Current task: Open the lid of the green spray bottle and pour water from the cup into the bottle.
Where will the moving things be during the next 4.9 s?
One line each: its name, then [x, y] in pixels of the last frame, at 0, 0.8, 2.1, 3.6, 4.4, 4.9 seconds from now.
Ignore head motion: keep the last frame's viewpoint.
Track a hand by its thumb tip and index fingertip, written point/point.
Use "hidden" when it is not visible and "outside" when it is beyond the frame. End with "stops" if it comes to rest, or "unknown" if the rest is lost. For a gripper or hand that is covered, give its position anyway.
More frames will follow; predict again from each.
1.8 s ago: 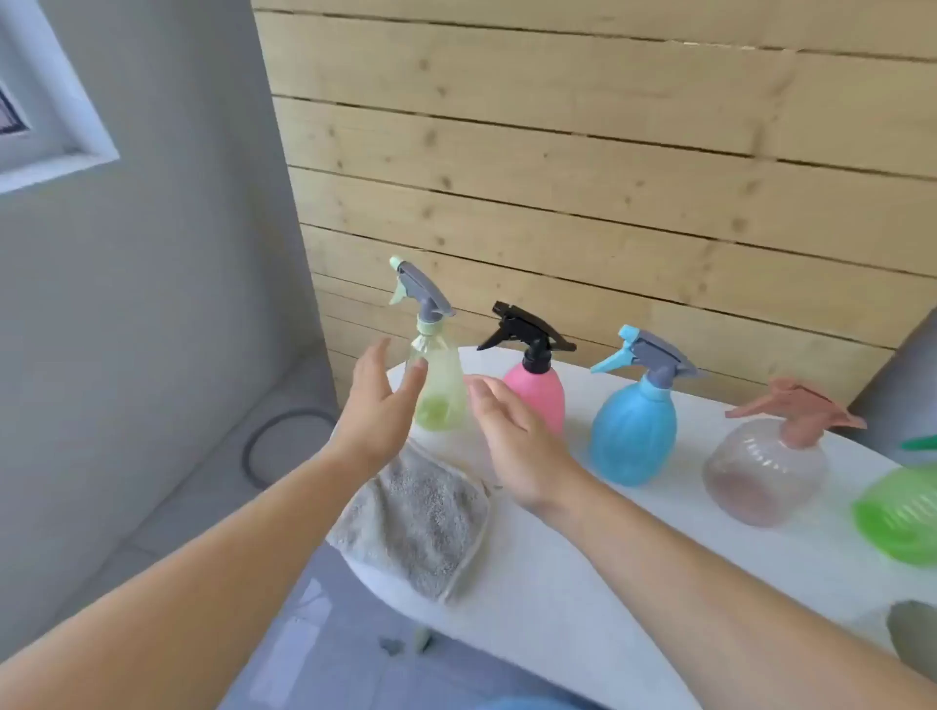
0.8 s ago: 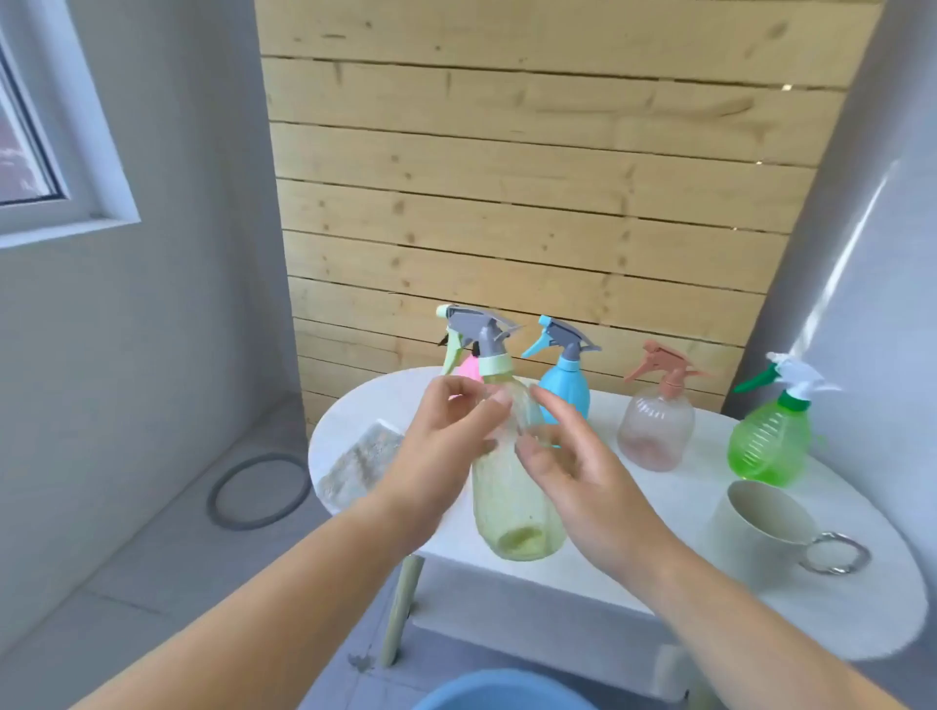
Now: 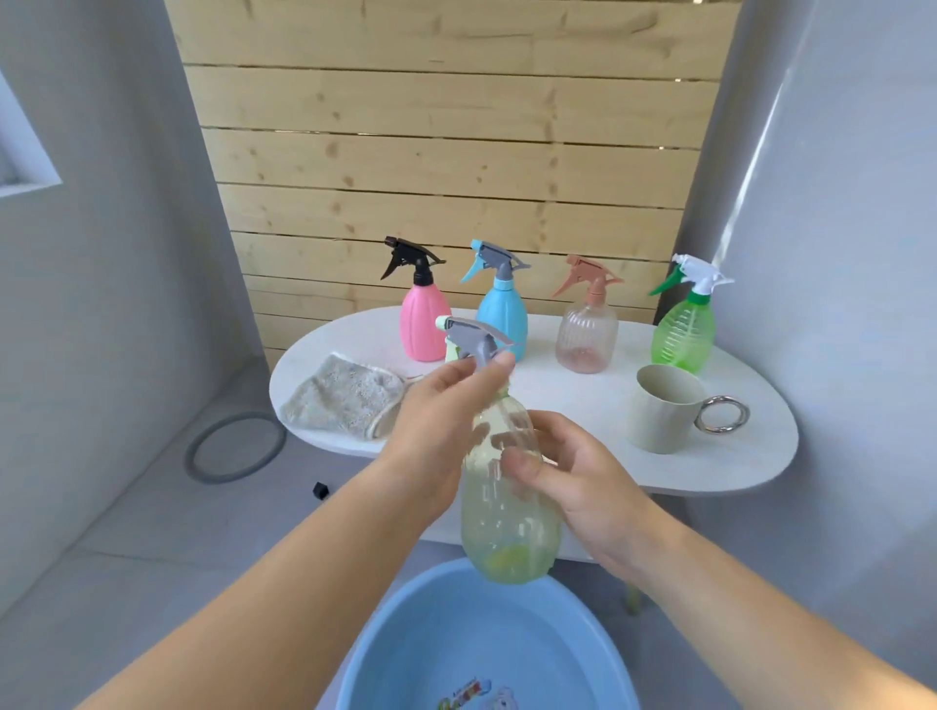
pale green translucent bottle: [508, 495] [513, 490] [563, 469] [515, 533] [431, 702] outside
gray and pale green spray nozzle: [474, 341] [459, 334] [524, 407] stops
cream mug with metal ring handle: [666, 408] [666, 408] [666, 408] [621, 422] [512, 653] [500, 655]
left hand: [512, 365]/[504, 368] [482, 361]/[489, 351] [514, 403]/[506, 399] [541, 538]/[524, 491] outside/[437, 660] outside/[430, 684]
right hand: [504, 457]/[501, 429] [506, 468]/[507, 431] [546, 445]/[568, 415] [691, 442]/[680, 457] [543, 670]/[549, 691] [524, 701]/outside

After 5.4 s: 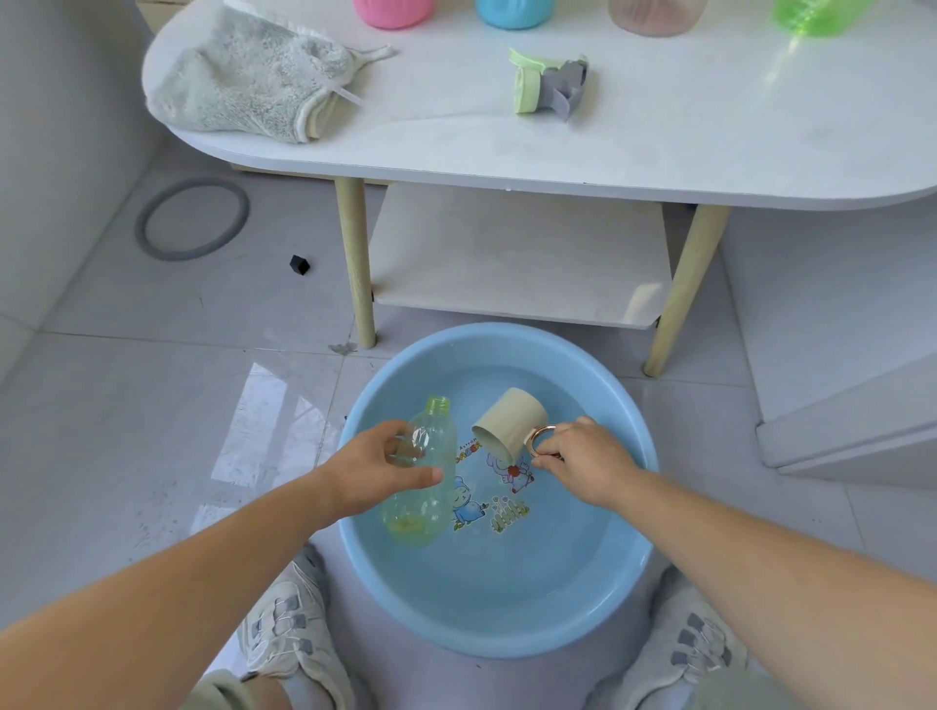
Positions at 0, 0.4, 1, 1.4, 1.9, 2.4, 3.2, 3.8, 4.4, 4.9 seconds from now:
pale green translucent bottle: [422, 473] [419, 474] [411, 463] [422, 462] [431, 451] stops
cream mug with metal ring handle: [509, 425] [497, 426] [499, 348] [484, 326] [480, 313] [484, 304] [483, 294] [483, 288] [479, 275] [472, 274]
left hand: [442, 482]/[424, 446] [442, 483]/[423, 445] [437, 486]/[420, 419] [447, 488]/[427, 407] [454, 474]/[434, 391] [456, 475]/[437, 394] [455, 468]/[434, 389] [453, 467]/[433, 388] [453, 465]/[434, 388] [458, 474]/[434, 388]
right hand: [534, 460]/[558, 479] [535, 438]/[551, 456] [580, 362]/[566, 383] [604, 330]/[583, 362] [593, 319]/[578, 353] [591, 307]/[577, 341] [594, 300]/[577, 330] [591, 303]/[576, 329] [583, 301]/[575, 329] [582, 310]/[571, 328]

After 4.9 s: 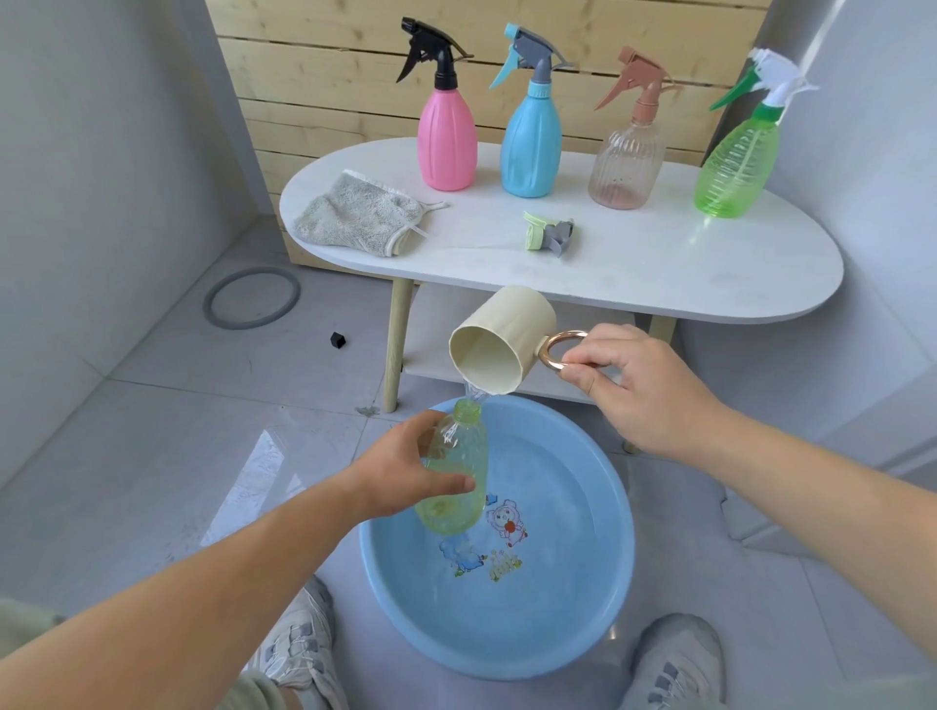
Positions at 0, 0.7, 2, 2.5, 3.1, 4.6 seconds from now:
pale green translucent bottle: [454, 470] [454, 471] [445, 487] [439, 487] [445, 473] [466, 459]
cream mug with metal ring handle: [502, 340] [488, 337] [495, 458] [495, 461] [508, 386] [522, 348]
left hand: [476, 487]/[459, 429] [472, 487]/[455, 427] [459, 503]/[449, 464] [453, 504]/[444, 463] [463, 490]/[448, 438] [485, 474]/[472, 421]
right hand: [566, 368]/[559, 379] [561, 375]/[559, 381] [513, 490]/[524, 506] [518, 480]/[536, 498] [556, 400]/[549, 415] [584, 368]/[581, 394]

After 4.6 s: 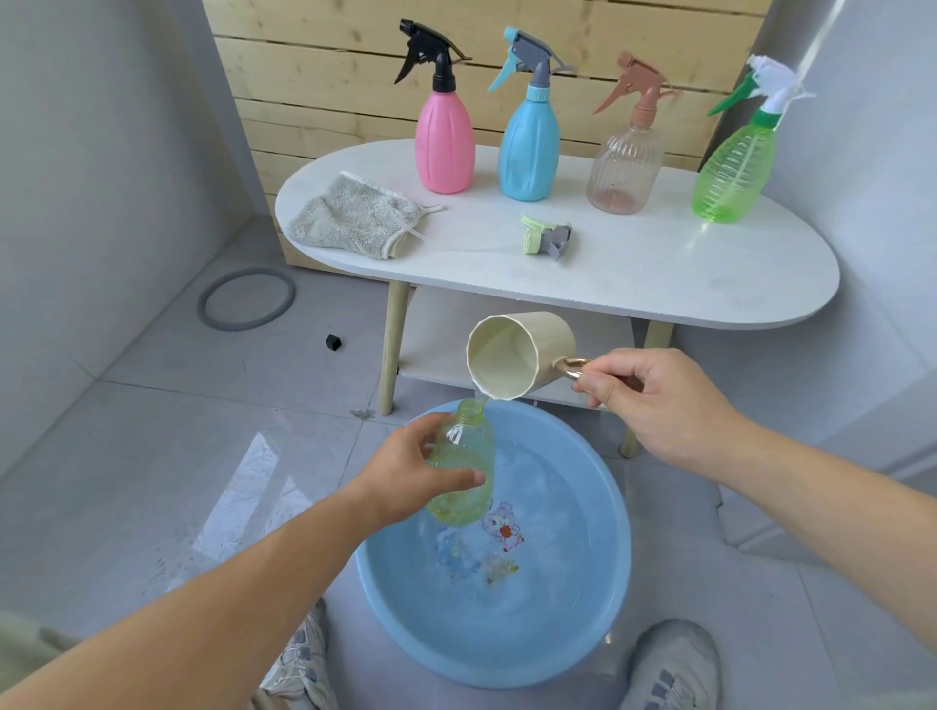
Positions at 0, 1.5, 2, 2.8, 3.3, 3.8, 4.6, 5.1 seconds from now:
pale green translucent bottle: [463, 464] [459, 468] [460, 470] [461, 471] [457, 475] [454, 506] [445, 506] [443, 496]
cream mug with metal ring handle: [520, 353] [512, 347] [509, 345] [498, 343] [509, 370] [497, 460] [485, 466] [490, 451]
left hand: [481, 479]/[469, 425] [479, 480]/[466, 424] [481, 482]/[465, 428] [483, 481]/[465, 429] [477, 485]/[460, 437] [468, 522]/[460, 485] [463, 519]/[450, 482] [461, 508]/[448, 466]
right hand: [582, 374]/[579, 400] [570, 378]/[565, 394] [568, 383]/[565, 397] [564, 392]/[560, 398] [555, 402]/[555, 422] [523, 477]/[530, 492] [513, 494]/[522, 505] [517, 458]/[517, 474]

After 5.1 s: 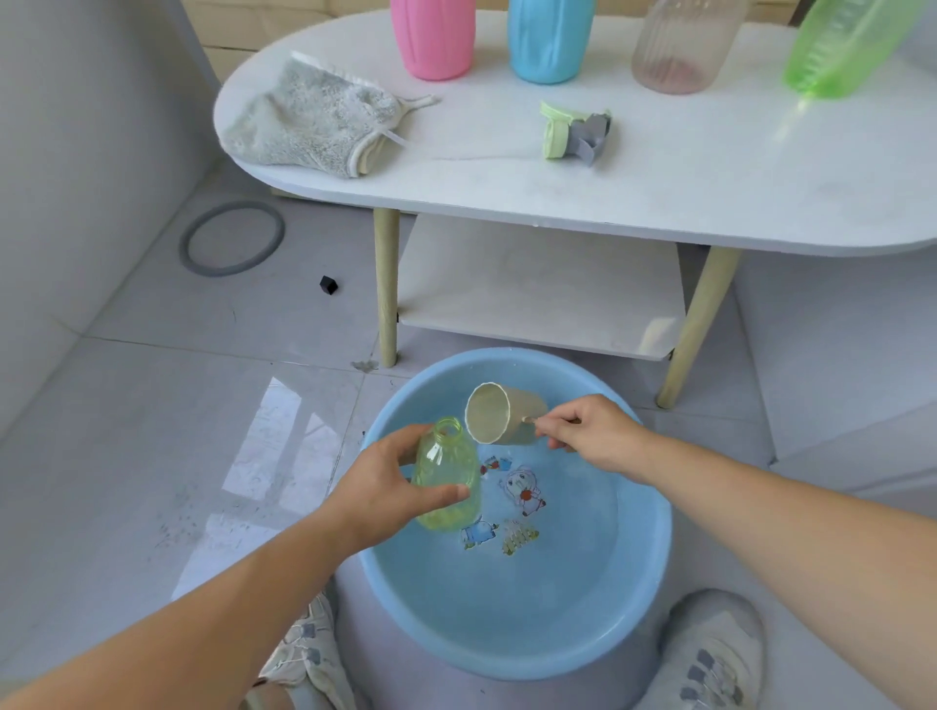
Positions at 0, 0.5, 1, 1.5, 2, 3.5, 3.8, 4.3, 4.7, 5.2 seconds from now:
pale green translucent bottle: [447, 476] [447, 473] [474, 466] [473, 455] [469, 452] [464, 451] stops
cream mug with metal ring handle: [505, 414] [531, 349] [546, 321] [550, 318] [542, 308] [533, 301] [528, 306] [529, 303] [520, 300] [513, 296]
left hand: [468, 493]/[453, 438] [478, 486]/[457, 424] [507, 481]/[486, 416] [503, 464]/[483, 408] [502, 461]/[479, 400] stops
right hand: [537, 422]/[537, 440] [599, 364]/[588, 390] [650, 351]/[645, 402] [651, 345]/[656, 401] [639, 340]/[636, 381] [616, 353]/[620, 390] [610, 361]/[610, 394] [610, 364]/[605, 386] [605, 366]/[598, 381] [602, 375]/[606, 382]

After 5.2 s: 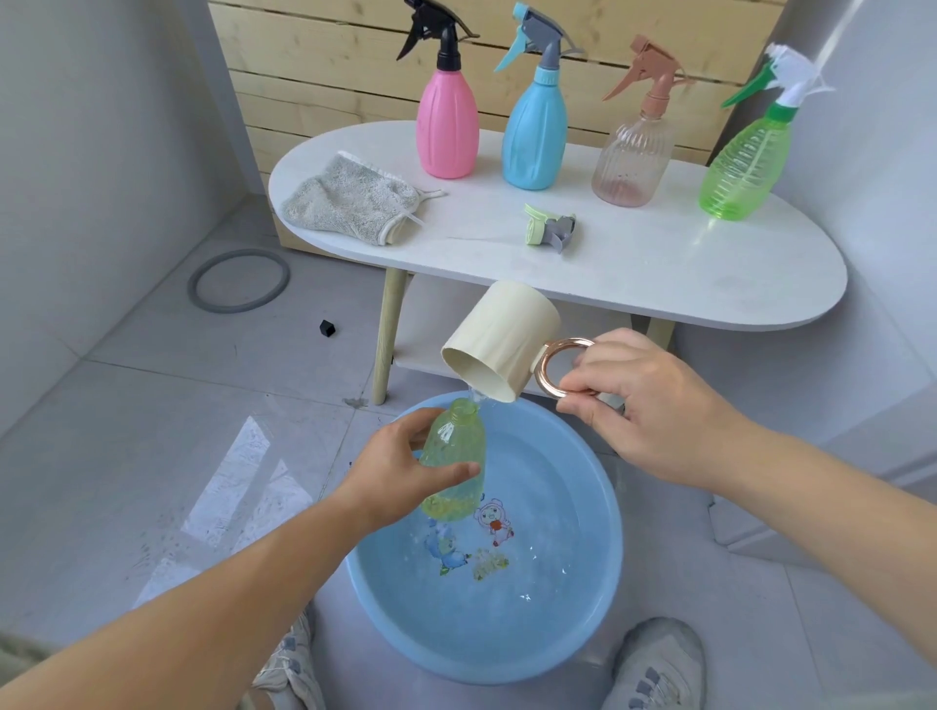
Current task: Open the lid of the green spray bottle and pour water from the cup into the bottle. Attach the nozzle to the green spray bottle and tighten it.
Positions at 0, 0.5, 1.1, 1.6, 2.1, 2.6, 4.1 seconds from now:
pale green translucent bottle: [452, 461] [461, 449] [555, 329] [605, 309] [596, 318] [540, 313] [464, 285]
gray and pale green spray nozzle: [549, 228] [549, 228] [549, 228] [549, 228] [549, 228] [553, 229] outside
cream mug with metal ring handle: [501, 341] [538, 352] [710, 224] [729, 241] [727, 244] [748, 199] [748, 199]
left hand: [480, 469]/[464, 421] [485, 458]/[472, 410] [574, 341]/[568, 290] [622, 318]/[622, 278] [619, 327]/[615, 283] [561, 319]/[558, 274] [493, 275]/[479, 242]
right hand: [562, 396]/[565, 404] [599, 363]/[596, 380] [785, 212]/[767, 235] [797, 235]/[781, 251] [806, 218]/[792, 235] [590, 189]/[588, 204] [661, 64]/[676, 5]

